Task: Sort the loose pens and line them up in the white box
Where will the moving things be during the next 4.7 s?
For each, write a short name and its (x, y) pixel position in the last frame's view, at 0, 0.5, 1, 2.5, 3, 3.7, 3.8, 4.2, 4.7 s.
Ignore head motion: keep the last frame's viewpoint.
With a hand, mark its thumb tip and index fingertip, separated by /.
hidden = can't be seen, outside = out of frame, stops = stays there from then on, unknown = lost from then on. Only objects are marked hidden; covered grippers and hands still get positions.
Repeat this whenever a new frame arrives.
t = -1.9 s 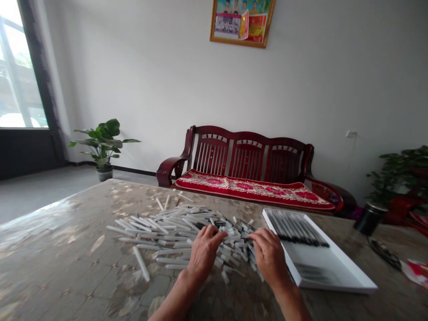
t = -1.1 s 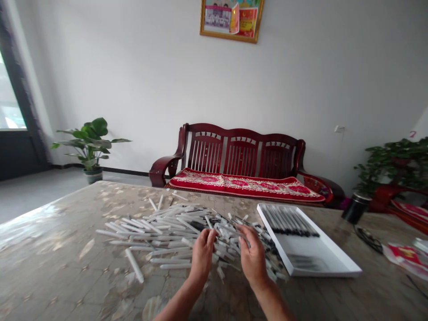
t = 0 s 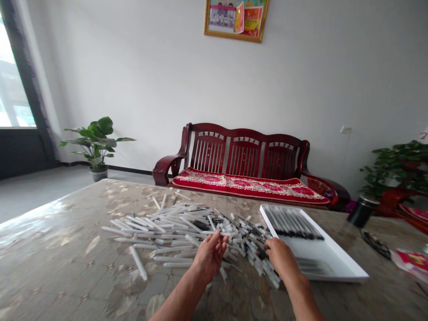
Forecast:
translucent white pen: (219, 235) (213, 233) (214, 234) (226, 237) (228, 238) (226, 238) (217, 233) (212, 224) (238, 234)
left hand: (220, 232)/(218, 235) (221, 231)/(219, 233) (224, 232)/(221, 233) (229, 236)/(225, 236) (230, 235)/(226, 236) (227, 233)/(224, 235) (218, 227)/(218, 232) (216, 225)/(219, 230) (227, 239)/(232, 237)
right hand: (269, 249)/(265, 254) (242, 234)/(242, 232) (237, 235)/(239, 235) (240, 237)/(239, 246) (241, 236)/(239, 249) (240, 233)/(235, 253) (231, 241)/(230, 257) (230, 273)/(219, 267) (253, 227)/(252, 227)

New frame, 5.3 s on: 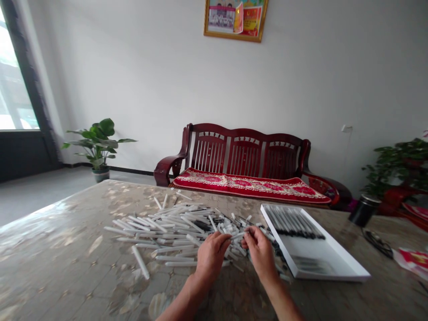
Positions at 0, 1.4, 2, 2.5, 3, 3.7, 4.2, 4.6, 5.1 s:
translucent white pen: (237, 235) (291, 239) (304, 252) hidden hidden hidden hidden hidden hidden
translucent white pen: hidden hidden hidden hidden hidden (219, 242) (216, 238) (212, 231) (210, 235)
left hand: (228, 241)/(233, 239) (226, 242)/(231, 236) (213, 234)/(218, 228) (197, 227)/(199, 220) (202, 229)/(209, 234) (222, 240)/(220, 252) (221, 233)/(223, 243) (217, 230)/(216, 232) (213, 225)/(212, 232)
right hand: (244, 232)/(244, 233) (295, 242)/(286, 239) (313, 254)/(299, 250) (270, 239)/(261, 236) (233, 253)/(233, 250) (232, 253)/(228, 251) (242, 238)/(237, 236) (263, 233)/(259, 233) (265, 240)/(263, 241)

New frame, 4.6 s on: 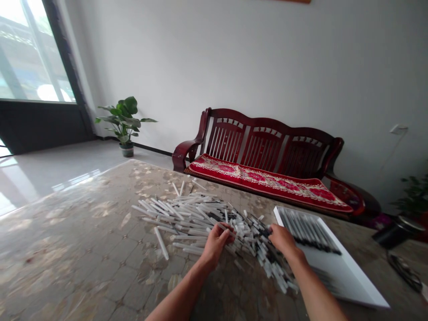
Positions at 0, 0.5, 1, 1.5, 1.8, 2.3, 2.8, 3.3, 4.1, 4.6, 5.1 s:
left hand: (231, 228)/(228, 229) (227, 223)/(225, 228) (221, 220)/(220, 226) (220, 220)/(219, 226) (226, 222)/(225, 228) (233, 228)/(230, 231) (231, 226)/(228, 228) (231, 226)/(228, 228) (232, 227)/(229, 228) (232, 228)/(229, 229) (235, 230)/(232, 231)
right hand: (274, 236)/(269, 234) (275, 243)/(273, 243) (254, 238)/(249, 237) (252, 241)/(246, 241) (250, 241)/(245, 241) (255, 223)/(249, 214) (282, 255)/(277, 255) (282, 255)/(274, 250) (244, 236)/(245, 234) (244, 236)/(243, 234) (245, 234)/(243, 239)

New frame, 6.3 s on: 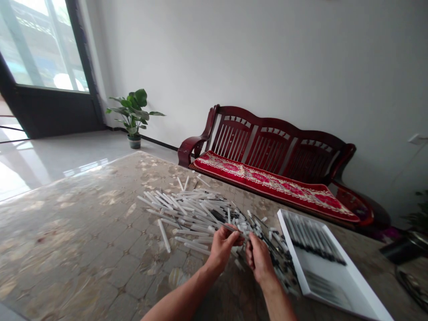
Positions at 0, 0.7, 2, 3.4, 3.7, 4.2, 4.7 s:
translucent white pen: (235, 230) (233, 235) (233, 225) (334, 257) (321, 270) (315, 272) hidden
left hand: (240, 232)/(237, 232) (235, 224)/(236, 230) (230, 221)/(227, 221) (231, 221)/(228, 217) (226, 219)/(224, 217) (221, 216)/(220, 214) (213, 213)/(216, 217)
right hand: (250, 231)/(248, 249) (247, 207)/(247, 209) (246, 229)/(248, 227) (338, 262)/(332, 260) (338, 277)/(331, 275) (328, 276)/(320, 274) (236, 230)/(237, 225)

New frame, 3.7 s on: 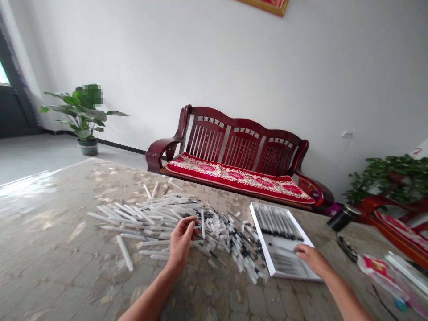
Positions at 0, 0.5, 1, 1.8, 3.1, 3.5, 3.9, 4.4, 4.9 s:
thin pen refill: hidden hidden hidden (226, 217) (216, 227) (211, 226) (210, 226) hidden hidden
left hand: (196, 221)/(195, 220) (191, 219)/(191, 218) (182, 218)/(187, 221) (196, 225)/(198, 223) (188, 219)/(188, 221) (193, 216)/(192, 221) (193, 216)/(190, 221) (203, 222)/(200, 227) (197, 220)/(194, 222)
right hand: (298, 253)/(293, 253) (290, 254)/(285, 254) (209, 231)/(211, 225) (227, 217)/(225, 218) (221, 229)/(218, 230) (220, 228)/(216, 230) (217, 227)/(212, 230) (214, 213)/(210, 202) (254, 223)/(251, 225)

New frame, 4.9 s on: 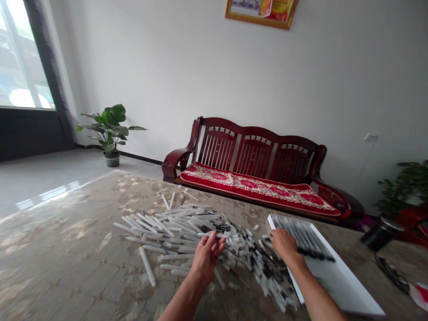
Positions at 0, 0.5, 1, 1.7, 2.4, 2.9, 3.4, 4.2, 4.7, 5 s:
translucent white pen: (214, 235) (213, 235) (213, 235) (213, 235) (215, 236) (216, 236) (219, 238) (223, 240) (222, 240) (226, 239)
left hand: (216, 233)/(213, 235) (215, 232)/(213, 234) (217, 232)/(214, 235) (219, 233)/(215, 235) (219, 235)/(215, 236) (219, 235)/(216, 235) (222, 236)/(218, 237) (223, 237)/(220, 238) (224, 238)/(221, 240) (228, 241)/(227, 241)
right hand: (274, 237)/(271, 239) (271, 236)/(267, 236) (236, 238)/(237, 236) (235, 239)/(236, 239) (236, 242)/(234, 238) (235, 241)/(233, 244) (234, 241)/(232, 250) (237, 239)/(234, 255) (233, 243)/(233, 255) (241, 233)/(241, 254)

